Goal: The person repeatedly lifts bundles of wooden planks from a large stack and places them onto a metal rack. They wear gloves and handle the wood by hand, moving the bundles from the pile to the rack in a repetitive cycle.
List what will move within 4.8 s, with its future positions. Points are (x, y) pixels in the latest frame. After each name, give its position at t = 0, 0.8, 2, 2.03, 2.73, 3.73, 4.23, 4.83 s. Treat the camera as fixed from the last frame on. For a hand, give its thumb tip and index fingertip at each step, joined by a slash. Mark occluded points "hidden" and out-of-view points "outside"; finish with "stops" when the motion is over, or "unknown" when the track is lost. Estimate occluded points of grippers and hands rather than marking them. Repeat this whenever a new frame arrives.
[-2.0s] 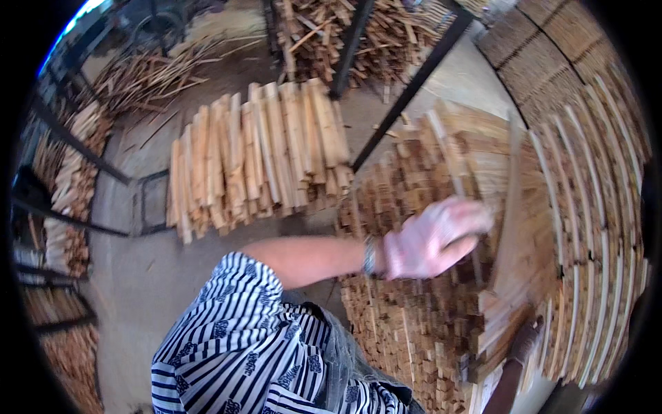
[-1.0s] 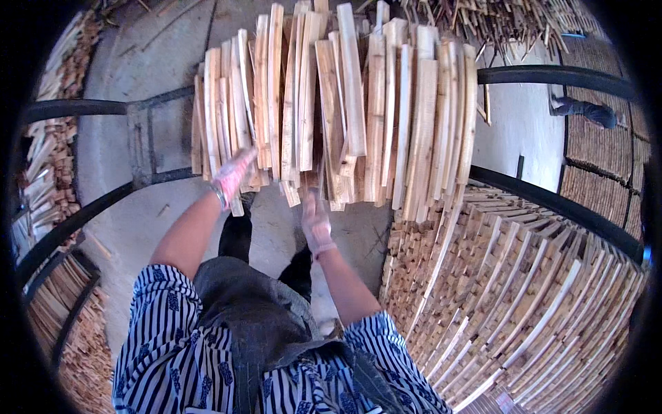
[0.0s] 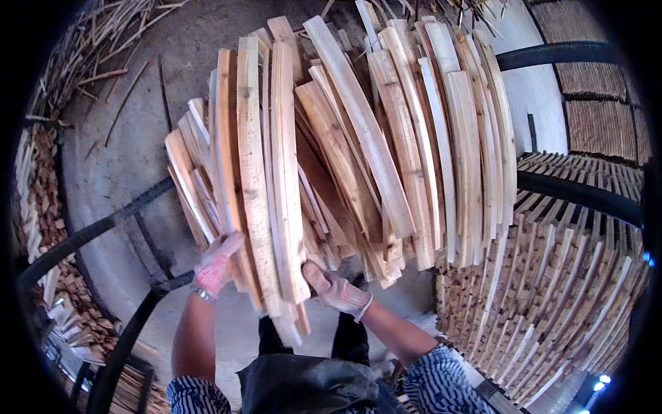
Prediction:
bundle of wooden planks: (264, 181) (288, 267) (612, 332) (618, 327) hidden (581, 353) (596, 279) (591, 281)
left hand: (241, 237)/(250, 235) (287, 289)/(296, 281) unknown
right hand: (303, 273)/(301, 256) (320, 303)/(314, 299) outside/(580, 387) unknown

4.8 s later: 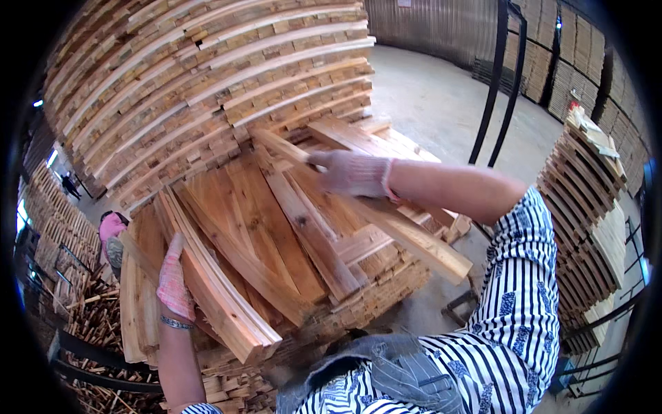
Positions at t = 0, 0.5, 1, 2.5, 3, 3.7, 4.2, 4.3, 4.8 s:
bundle of wooden planks: (212, 279) (217, 273) (215, 285) (187, 248) (201, 216) (183, 284) (199, 284) (196, 278) (196, 262)
left hand: (180, 233)/(195, 235) (179, 229)/(199, 231) (181, 231)/(200, 230) (126, 207)/(154, 195) (119, 163)/(141, 149) (154, 244)/(154, 239) (157, 249)/(155, 243) (158, 245)/(156, 239) (174, 260)/(160, 244)
right hand: (313, 185)/(308, 165) (373, 165)/(380, 137) (290, 189)/(292, 166) (150, 258)/(170, 203) (142, 198)/(145, 142) (347, 181)/(335, 162) (352, 181)/(356, 173) (346, 182)/(356, 162) (236, 256)/(232, 219)

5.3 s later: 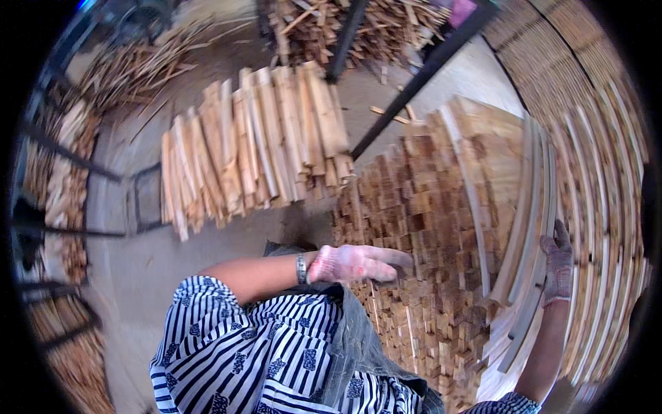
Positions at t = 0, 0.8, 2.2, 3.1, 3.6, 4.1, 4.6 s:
bundle of wooden planks: (205, 160) (205, 160) (189, 150) (182, 188) (182, 175) (270, 156) hidden
left hand: (396, 276)/(409, 265) (198, 215)/(205, 217) (180, 163)/(180, 169) (175, 205)/(186, 212) (167, 192)/(184, 203) (224, 226)/(258, 186) unknown
right hand: (546, 241)/(554, 225) (294, 293)/(302, 285) (187, 171)/(196, 185) (185, 198)/(203, 205) (177, 190)/(196, 186) (223, 266)/(286, 219) unknown

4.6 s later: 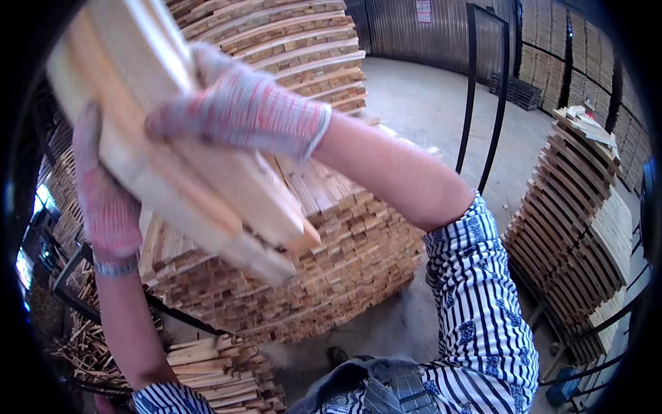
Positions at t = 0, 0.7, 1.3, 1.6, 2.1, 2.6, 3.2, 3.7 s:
bundle of wooden planks: (165, 129) (249, 80) (268, 182) (263, 196) (274, 200) (274, 199) (278, 192) (266, 172)
left hand: (89, 105)/(118, 95) (249, 95)/(228, 73) (241, 123)/(258, 134) (242, 143)/(257, 156) (246, 145)/(263, 155) (246, 145)/(264, 156) (246, 144)/(268, 155) (229, 131)/(252, 134)
right hand: (152, 136)/(179, 86) (263, 98)/(279, 64) (345, 98)/(351, 97) (366, 144)/(374, 130) (333, 137)/(338, 146) (363, 139)/(356, 124) (345, 149)/(354, 134) (253, 136)/(261, 139)

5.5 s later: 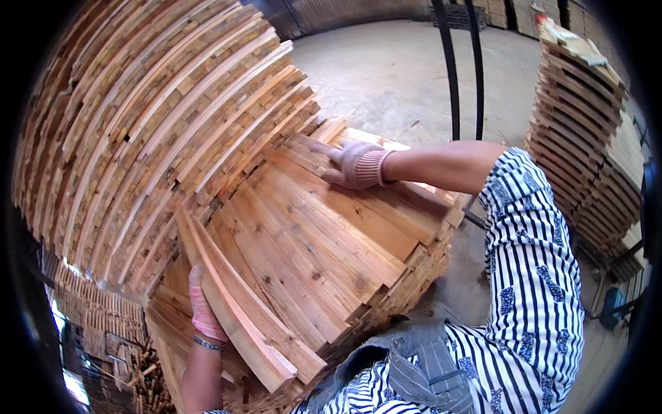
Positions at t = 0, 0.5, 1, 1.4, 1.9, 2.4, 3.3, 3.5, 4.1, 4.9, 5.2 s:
bundle of wooden planks: (243, 305) (124, 165) (199, 128) (390, 155) (391, 157) (387, 149) (386, 149) (380, 152) hidden hidden hidden
left hand: (192, 268)/(218, 262) (106, 176)/(138, 152) (206, 203)/(195, 171) (259, 254)/(240, 238) (255, 255)/(238, 240) (258, 253)/(239, 239) (252, 259)/(237, 243) (252, 259)/(235, 244) (414, 400)/(399, 355) outside outside
right hand: (323, 175)/(328, 147) (176, 233)/(181, 130) (196, 165)/(212, 95) (384, 161)/(388, 134) (385, 164)/(380, 137) (369, 137)/(370, 144) (361, 154)/(363, 139) (361, 153)/(363, 135) (362, 123)/(358, 100) outside outside

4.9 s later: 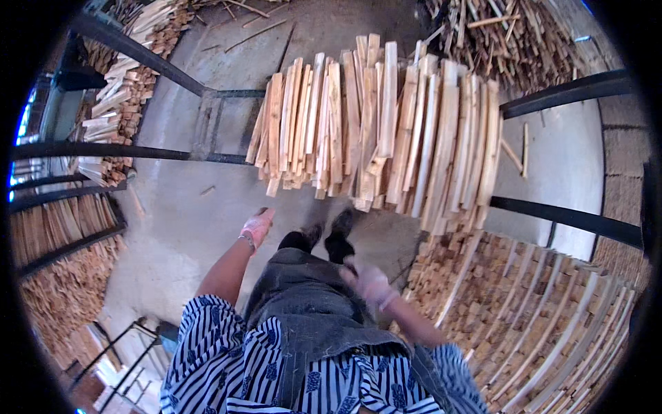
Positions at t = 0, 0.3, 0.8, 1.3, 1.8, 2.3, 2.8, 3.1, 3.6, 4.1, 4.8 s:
bundle of wooden planks: (290, 124) (290, 124) (287, 116) (285, 127) (277, 149) (327, 105) (525, 348) outside hidden hidden (533, 377)
left hand: (274, 210)/(273, 213) (269, 180)/(262, 177) (291, 140)/(265, 135) (272, 150)/(268, 150) (265, 200)/(273, 203) (266, 188)/(283, 181) (420, 393)/(438, 369) outside unknown
right hand: (343, 272)/(348, 261) (293, 191)/(308, 180) (276, 166)/(295, 165) (271, 167)/(281, 168) (272, 196)/(280, 205) (282, 211)/(313, 187) (408, 411)/(441, 394) outside unknown

